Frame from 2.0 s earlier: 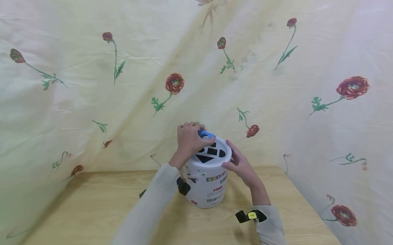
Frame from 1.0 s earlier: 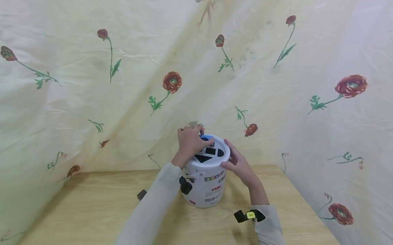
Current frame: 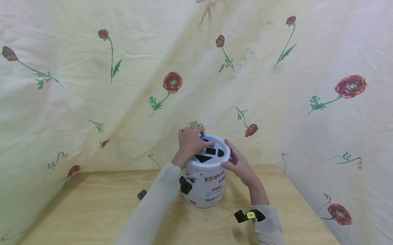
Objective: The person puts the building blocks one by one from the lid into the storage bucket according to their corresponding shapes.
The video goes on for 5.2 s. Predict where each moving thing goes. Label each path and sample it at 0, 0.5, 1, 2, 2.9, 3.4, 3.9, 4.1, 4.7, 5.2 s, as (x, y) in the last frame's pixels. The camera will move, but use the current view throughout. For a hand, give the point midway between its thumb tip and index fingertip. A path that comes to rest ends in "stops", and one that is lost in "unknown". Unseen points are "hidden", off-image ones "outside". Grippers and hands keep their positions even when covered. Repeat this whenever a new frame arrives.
left hand: (214, 139) (215, 139) (214, 139) (204, 133) (162, 168) (151, 185) (149, 193) (148, 194) (149, 197) (150, 197)

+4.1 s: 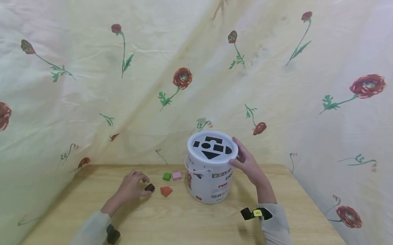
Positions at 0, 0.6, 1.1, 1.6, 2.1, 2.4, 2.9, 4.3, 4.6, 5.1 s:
dark brown cylinder block: (150, 189) (150, 189) (150, 189) (150, 188) (151, 181) (152, 175) (161, 164) (201, 135) (203, 137) (205, 138)
left hand: (156, 188) (156, 191) (157, 192) (158, 190) (159, 183) (160, 178) (169, 167) (208, 135) (210, 137) (212, 138)

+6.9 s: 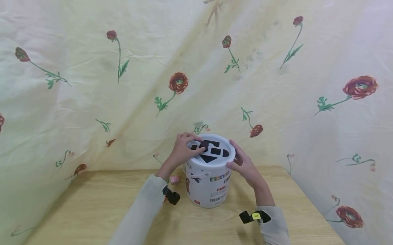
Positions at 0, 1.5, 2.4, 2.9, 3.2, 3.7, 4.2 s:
left hand: (210, 145) (199, 143) (182, 162) (174, 174) (170, 177) (169, 180) (170, 182)

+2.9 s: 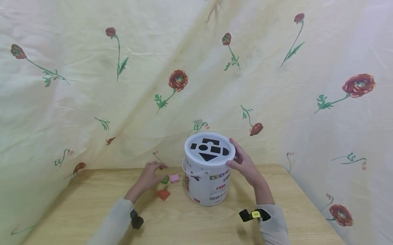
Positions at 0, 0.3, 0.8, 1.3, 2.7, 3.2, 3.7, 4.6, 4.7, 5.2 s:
green square block: (165, 180) (165, 180) (165, 179) (164, 179) (161, 180) (158, 181) (160, 168) (182, 142) (185, 140) (203, 140)
left hand: (173, 172) (170, 175) (169, 178) (169, 179) (164, 183) (162, 182) (163, 170) (184, 143) (188, 142) (206, 141)

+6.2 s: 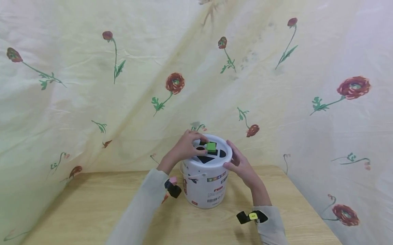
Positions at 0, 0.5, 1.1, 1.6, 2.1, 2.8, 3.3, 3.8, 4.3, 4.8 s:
left hand: (214, 147) (216, 149) (216, 150) (217, 150) (208, 144) (184, 152) (179, 171) (180, 178) (180, 180) (178, 184)

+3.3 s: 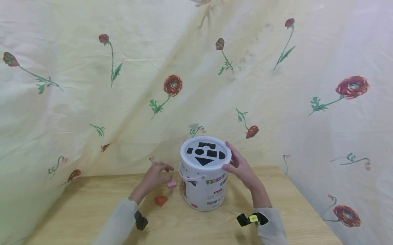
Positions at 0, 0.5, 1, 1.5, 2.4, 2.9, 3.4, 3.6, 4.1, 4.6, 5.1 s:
pink block: (172, 184) (172, 184) (172, 183) (172, 184) (172, 186) (174, 185) (171, 178) (170, 174) (168, 157) (177, 141) (202, 139)
left hand: (179, 174) (179, 180) (179, 183) (178, 187) (178, 191) (181, 187) (179, 180) (177, 174) (175, 157) (184, 142) (210, 139)

